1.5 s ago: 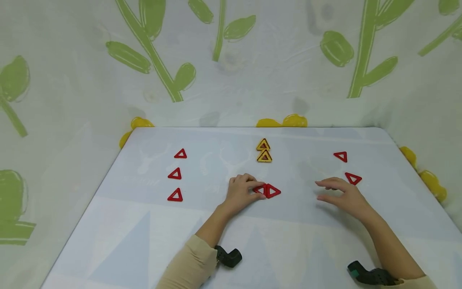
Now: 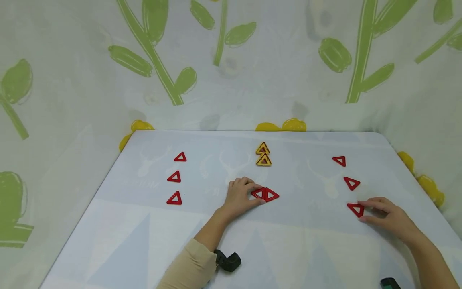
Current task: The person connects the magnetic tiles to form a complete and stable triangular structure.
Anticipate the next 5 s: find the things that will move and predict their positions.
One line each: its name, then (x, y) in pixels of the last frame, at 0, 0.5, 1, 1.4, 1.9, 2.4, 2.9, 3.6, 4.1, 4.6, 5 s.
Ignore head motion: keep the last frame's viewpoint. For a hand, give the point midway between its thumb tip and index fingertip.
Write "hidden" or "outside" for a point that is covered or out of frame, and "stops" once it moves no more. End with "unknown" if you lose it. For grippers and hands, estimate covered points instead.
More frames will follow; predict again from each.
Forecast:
red triangular magnetic tile: (357, 210) (348, 207) (335, 204) (328, 202) (321, 201) (314, 200) (306, 199) (294, 195) (286, 193) (280, 191) (276, 190)
right hand: (359, 212) (351, 210) (339, 206) (331, 205) (325, 204) (317, 202) (308, 201) (296, 198) (288, 195) (282, 193) (279, 190)

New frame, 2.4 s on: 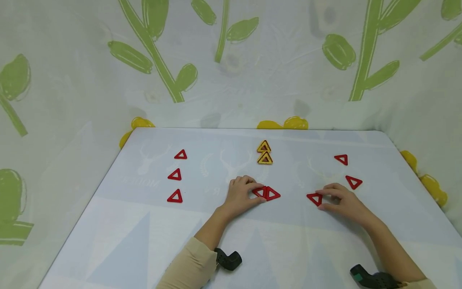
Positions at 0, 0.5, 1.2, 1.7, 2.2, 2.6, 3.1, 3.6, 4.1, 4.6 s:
red triangular magnetic tile: (315, 199) (308, 198) (295, 194) (288, 192) (282, 190) (277, 189) stops
right hand: (318, 201) (310, 200) (297, 197) (290, 194) (283, 192) (280, 189) (278, 190) (278, 190) (279, 188) (304, 184)

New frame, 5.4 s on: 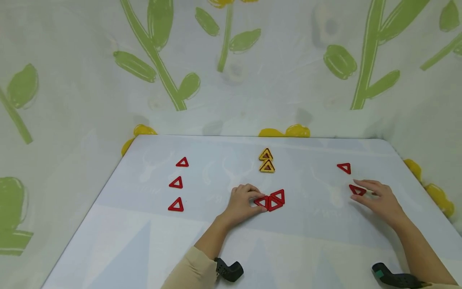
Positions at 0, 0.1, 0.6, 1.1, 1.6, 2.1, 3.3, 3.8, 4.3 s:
red triangular magnetic tile: (357, 191) (357, 191) (356, 191) (351, 196) (342, 200) (335, 202) (313, 209) (304, 210) (296, 211)
right hand: (354, 190) (356, 191) (356, 195) (352, 198) (344, 202) (338, 205) (314, 211) (306, 212) (296, 214)

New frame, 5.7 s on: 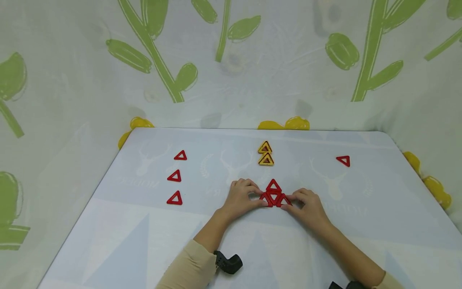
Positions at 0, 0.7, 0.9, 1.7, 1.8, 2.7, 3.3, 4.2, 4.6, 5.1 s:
red triangular magnetic tile: (266, 200) (265, 210) (266, 211) (268, 210) (268, 209) (270, 208) (270, 208) (272, 207) (272, 207) (277, 205)
red triangular magnetic tile: (274, 186) (267, 191) (266, 192) (263, 190) (263, 190) (267, 190) (268, 193) (268, 192) (267, 194) (267, 195)
red triangular magnetic tile: (283, 201) (283, 202) (283, 202) (280, 195) (280, 195) (277, 191) (274, 193) stops
left hand: (263, 200) (264, 190) (263, 191) (261, 190) (261, 190) (264, 193) (266, 196) (266, 195) (263, 189) (264, 191)
right hand: (283, 203) (281, 204) (283, 203) (282, 198) (281, 196) (277, 195) (276, 198) (275, 199) (270, 205) (275, 203)

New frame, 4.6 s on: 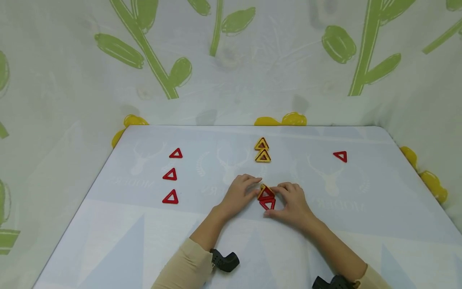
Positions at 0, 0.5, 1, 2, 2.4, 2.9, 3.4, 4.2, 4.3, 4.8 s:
red triangular magnetic tile: (269, 205) (274, 202) (278, 194) (275, 192) (271, 193) (270, 191) (267, 182) (266, 168) stops
red triangular magnetic tile: (266, 195) (268, 196) (267, 195) (267, 196) (267, 196) (267, 194) (264, 184) (263, 170) stops
red triangular magnetic tile: (263, 191) (264, 193) (264, 194) (264, 194) (265, 194) (265, 192) (263, 184) (263, 169) stops
red triangular magnetic tile: (269, 191) (268, 190) (266, 189) (267, 190) (267, 190) (265, 189) (262, 180) (261, 167) stops
left hand: (260, 186) (261, 189) (259, 195) (259, 196) (260, 197) (259, 196) (257, 187) (257, 173) (257, 172) (252, 172)
right hand: (267, 202) (272, 200) (282, 196) (277, 193) (273, 196) (273, 196) (269, 187) (268, 171) (268, 171) (275, 170)

